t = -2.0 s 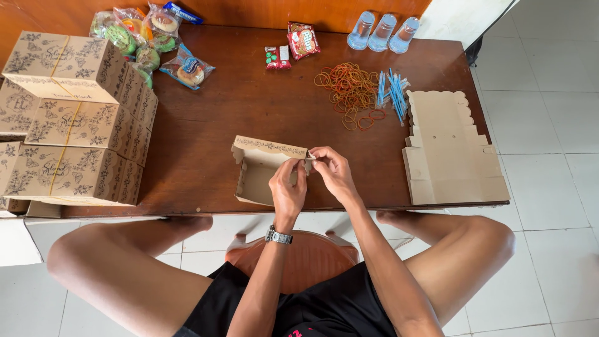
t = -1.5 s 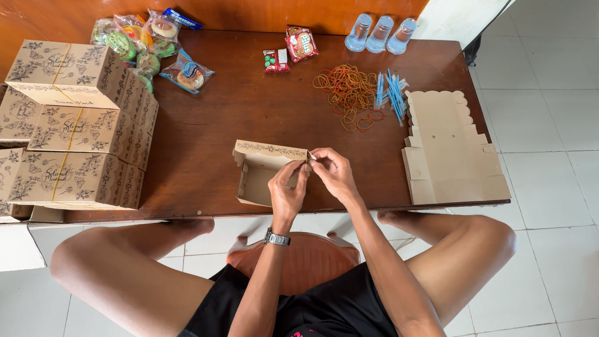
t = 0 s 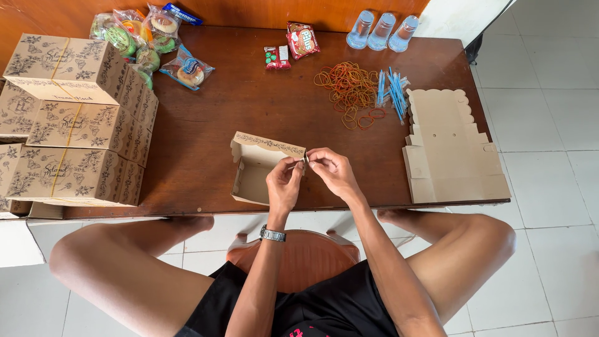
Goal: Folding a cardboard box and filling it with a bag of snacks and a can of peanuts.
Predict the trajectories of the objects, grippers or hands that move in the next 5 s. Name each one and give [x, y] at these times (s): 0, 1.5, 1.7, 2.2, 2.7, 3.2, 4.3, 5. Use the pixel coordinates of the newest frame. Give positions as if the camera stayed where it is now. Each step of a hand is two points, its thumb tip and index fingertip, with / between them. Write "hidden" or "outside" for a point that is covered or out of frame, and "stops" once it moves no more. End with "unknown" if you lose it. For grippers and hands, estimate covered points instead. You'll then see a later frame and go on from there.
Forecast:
brown cardboard snack box: [264, 169] [264, 170] [264, 170] [266, 167] [267, 167] [268, 166] [273, 166] [282, 165]
left hand: [300, 166]/[302, 164] [298, 162]/[298, 161] [298, 161]/[297, 161] [298, 163]/[303, 162] [304, 164]/[306, 157] [308, 165]/[308, 153] [246, 155]/[220, 146] [259, 158]/[256, 153]
right hand: [311, 164]/[309, 160] [305, 165]/[306, 160] [305, 165]/[307, 157] [306, 164]/[306, 155] [306, 161]/[307, 154] [307, 158]/[307, 154] [299, 157]/[308, 142] [307, 156]/[309, 164]

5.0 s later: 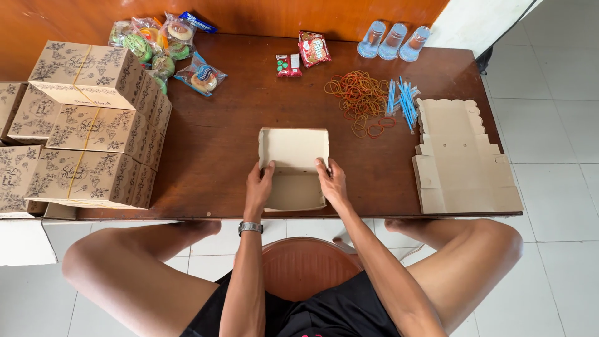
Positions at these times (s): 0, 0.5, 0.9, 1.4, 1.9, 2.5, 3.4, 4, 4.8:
brown cardboard snack box: [294, 169] [296, 169] [298, 173] [311, 163] [315, 160] stops
vanilla pastry in clear and blue wrapper: [202, 76] [202, 76] [202, 76] [202, 76] [202, 76] [202, 76] [233, 147] [244, 147] [317, 172]
left hand: [273, 162]/[269, 158] [275, 162]/[268, 159] [275, 163]/[268, 159] [284, 159]/[287, 156] [272, 157]/[274, 148] [226, 115]/[215, 95] [228, 172]/[222, 166] [253, 157]/[233, 142] [285, 168]/[272, 160]
right hand: [318, 161]/[320, 169] [319, 161]/[324, 159] [316, 161]/[325, 153] [335, 154]/[337, 153] [365, 155]/[356, 145] [361, 160]/[359, 158] [357, 160]/[357, 159] [362, 143]/[363, 140] [326, 171]/[332, 162]

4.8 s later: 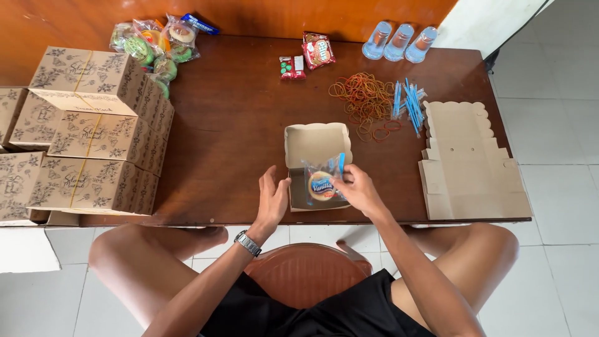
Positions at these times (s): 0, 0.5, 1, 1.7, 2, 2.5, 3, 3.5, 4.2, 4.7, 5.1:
vanilla pastry in clear and blue wrapper: [322, 183] [306, 192] stops
left hand: [289, 179]/[275, 170] [291, 187]/[283, 168] [289, 190]/[284, 170] [290, 187]/[284, 170] [290, 186]/[284, 170] [298, 189]/[283, 168] [298, 189]/[284, 169] [300, 189]/[284, 167] [296, 191]/[281, 170] [295, 182]/[279, 170] [297, 184]/[282, 172]
right hand: [330, 181]/[337, 171] [314, 191]/[318, 181] [310, 189]/[319, 180] [303, 183]/[325, 175] [302, 183]/[323, 180] [311, 191]/[321, 173] [307, 192]/[320, 174] [305, 191]/[315, 175] [307, 186]/[319, 177] [319, 175]/[328, 168] [316, 98]/[321, 91]

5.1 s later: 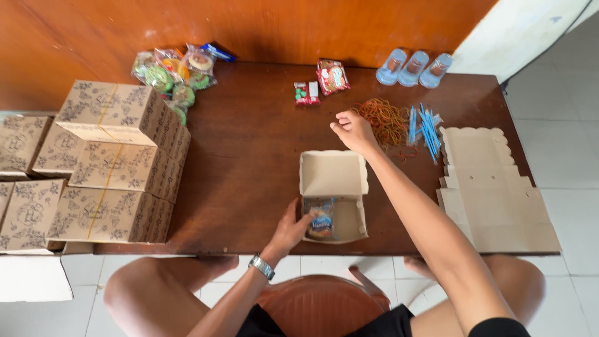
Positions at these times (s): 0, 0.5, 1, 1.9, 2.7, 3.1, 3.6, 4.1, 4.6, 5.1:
red Pilus snack packet: [306, 93] [304, 92] [315, 83] [328, 215] [316, 218] stops
left hand: [314, 214]/[297, 199] [302, 201]/[284, 188] [296, 188]/[280, 172] [300, 215]/[294, 198] [308, 224]/[299, 202] [308, 223]/[301, 200] [310, 222]/[300, 201] [316, 212]/[301, 199] stops
right hand: [332, 125]/[337, 118] [305, 109]/[301, 86] [320, 87]/[317, 78] [333, 202]/[331, 194] [325, 217]/[317, 198] [315, 230]/[310, 214] [315, 226]/[313, 209] [327, 212]/[335, 207] [331, 210]/[337, 211] [330, 215]/[337, 212]

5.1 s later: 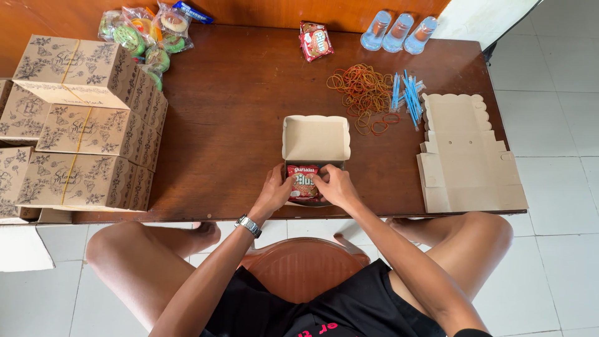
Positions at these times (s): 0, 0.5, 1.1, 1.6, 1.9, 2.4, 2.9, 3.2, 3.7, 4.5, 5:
clear plastic water cup: [375, 31] [375, 31] [375, 31] [373, 33] [373, 44] [388, 43] [337, 171] [333, 180] stops
left hand: [295, 178]/[283, 166] [269, 151]/[267, 149] [272, 160]/[262, 142] [271, 164]/[261, 144] [270, 164]/[261, 145] [267, 159]/[257, 141] [296, 189]/[293, 169] [313, 208]/[314, 191] [312, 204]/[313, 189] [314, 206]/[316, 175] [318, 208]/[315, 174]
right hand: [312, 178]/[320, 176] [364, 127]/[364, 125] [367, 58]/[373, 41] [367, 35]/[374, 17] [372, 40]/[371, 33] [394, 34]/[410, 11] [333, 162]/[338, 153] [328, 169]/[329, 162] [322, 169]/[325, 159] [323, 197]/[326, 186] [378, 125]/[382, 123]

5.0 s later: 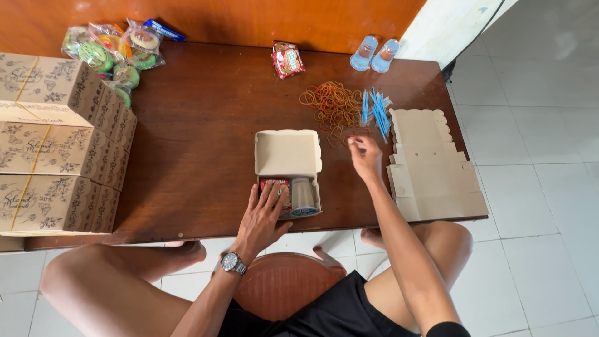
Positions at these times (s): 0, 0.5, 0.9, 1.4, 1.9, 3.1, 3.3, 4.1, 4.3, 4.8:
blue straw in clear wrapper: hidden [366, 110] [370, 114] [387, 105] [373, 125] [288, 180] [291, 183] [292, 180] [298, 171] [305, 186]
left hand: [292, 224]/[288, 190] [297, 217]/[290, 184] [285, 205]/[282, 184] [284, 207]/[280, 192] [284, 208]/[279, 193] [258, 191]/[252, 173] [263, 196]/[264, 184] [272, 197]/[269, 180] stops
right hand: [348, 141]/[352, 139] [363, 130]/[368, 118] [366, 122]/[367, 124] [392, 124]/[392, 119] [391, 128]/[389, 129] [313, 182]/[309, 179] [311, 192]/[309, 183] [306, 189]/[303, 184] [308, 188]/[306, 179] [317, 199]/[314, 192]

